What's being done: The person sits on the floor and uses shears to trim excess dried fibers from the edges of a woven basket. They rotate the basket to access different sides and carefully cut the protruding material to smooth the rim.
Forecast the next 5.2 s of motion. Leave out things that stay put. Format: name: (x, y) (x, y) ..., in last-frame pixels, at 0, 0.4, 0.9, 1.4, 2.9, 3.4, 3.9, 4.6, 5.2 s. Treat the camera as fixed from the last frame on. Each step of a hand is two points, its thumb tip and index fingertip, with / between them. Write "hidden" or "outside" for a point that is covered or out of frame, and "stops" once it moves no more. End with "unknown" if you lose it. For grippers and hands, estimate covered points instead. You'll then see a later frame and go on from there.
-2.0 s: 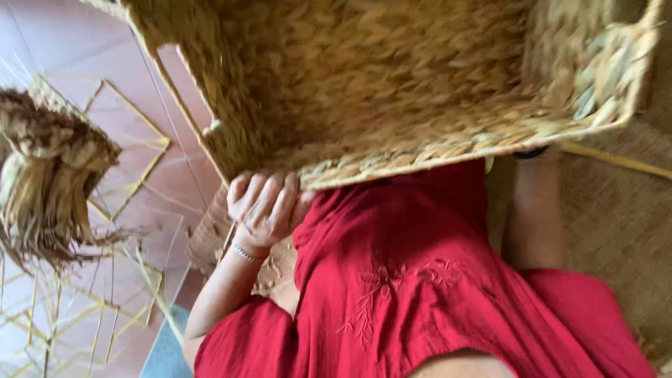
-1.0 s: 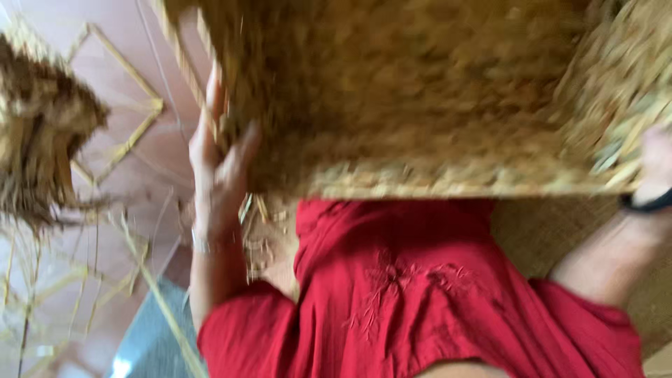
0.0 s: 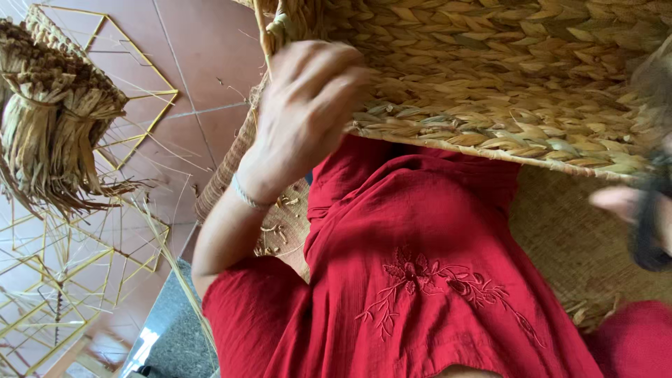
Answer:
large rectangular woven basket: (483, 68) (492, 50) (486, 48) (479, 46) (477, 49) (483, 54) (501, 49) (490, 17) outside
black-handled shears: (651, 200) (506, 148) (482, 145) (477, 148) (466, 148) (504, 132) (494, 128) (463, 57) (371, 10)
left hand: (351, 87)/(357, 69) (391, 105)/(390, 101) (386, 104)/(398, 88) (388, 103)/(404, 91) (386, 91)/(398, 72) (401, 87)/(403, 86) (395, 89)/(412, 69) outside (288, 48)/outside
right hand: (552, 166)/(588, 74) (483, 173)/(475, 99) (460, 176)/(452, 105) (465, 156)/(445, 104) (452, 177)/(435, 110) (486, 159)/(479, 97) (473, 155)/(462, 107) (436, 77)/(439, 49) (340, 23)/outside

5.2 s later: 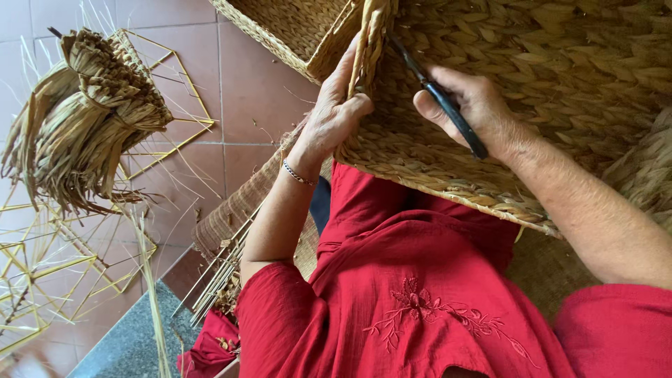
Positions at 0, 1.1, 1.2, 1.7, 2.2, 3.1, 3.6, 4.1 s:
large rectangular woven basket: (520, 94) (529, 87) (528, 84) (551, 96) (568, 93) (570, 89) (564, 94) (572, 99)
black-handled shears: (438, 97) (421, 102) (423, 105) (454, 79) (445, 51) (460, 39) (460, 36) (505, 23)
left hand: (364, 108)/(368, 30) (371, 113)/(372, 33) (372, 113)/(373, 32) (385, 85)/(369, 17) (394, 6)/outside outside outside outside
right hand: (416, 100)/(417, 81) (402, 100)/(412, 102) (405, 103)/(413, 100) (427, 77)/(441, 42) (414, 53)/outside (424, 50)/outside (421, 45)/outside (461, 23)/outside

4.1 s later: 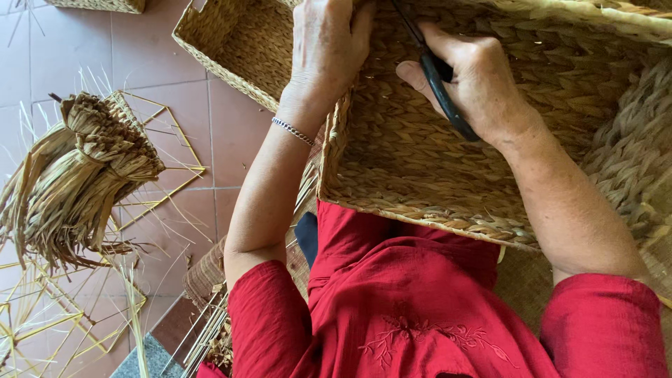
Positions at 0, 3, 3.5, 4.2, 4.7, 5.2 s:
large rectangular woven basket: (504, 121) (541, 126) (509, 125) (488, 149) (467, 167) (467, 167)
black-handled shears: (433, 69) hidden outside outside (569, 303) (542, 282)
left hand: (369, 4)/outside outside (460, 168)/(474, 146) (479, 245)/(487, 221) (475, 224)/(478, 222) (478, 231)/(482, 225)
right hand: (399, 73)/(417, 32) (628, 107)/(657, 72) outside (663, 262)/outside (533, 325)/(546, 258) (507, 301)/(510, 251)

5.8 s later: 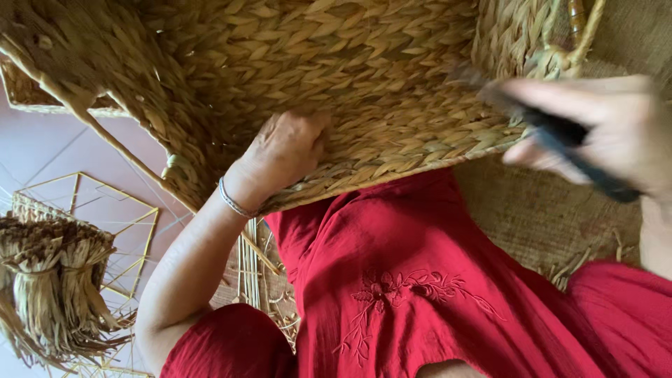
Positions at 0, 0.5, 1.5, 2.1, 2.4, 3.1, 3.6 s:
large rectangular woven basket: (310, 68) (328, 73) (283, 84) (163, 119) (209, 126) (213, 113) (204, 113)
black-handled shears: (551, 131) (666, 85) (521, 174) (521, 174) (521, 174) (521, 174) hidden
crumpled cream-colored cloth: hidden hidden hidden hidden hidden (465, 108) (237, 84)
left hand: (317, 140)/(323, 133) (224, 114)/(220, 95) (147, 188)/(96, 159) (43, 199)/outside (47, 163)/(54, 155) (89, 157)/(94, 142) (104, 143)/(96, 129)
right hand: (527, 134)/(514, 96) (637, 61)/(643, 41) (568, 59)/(515, 79) (348, 5)/outside (307, 2)/outside (474, 133)/(456, 113) (261, 93)/(255, 52)

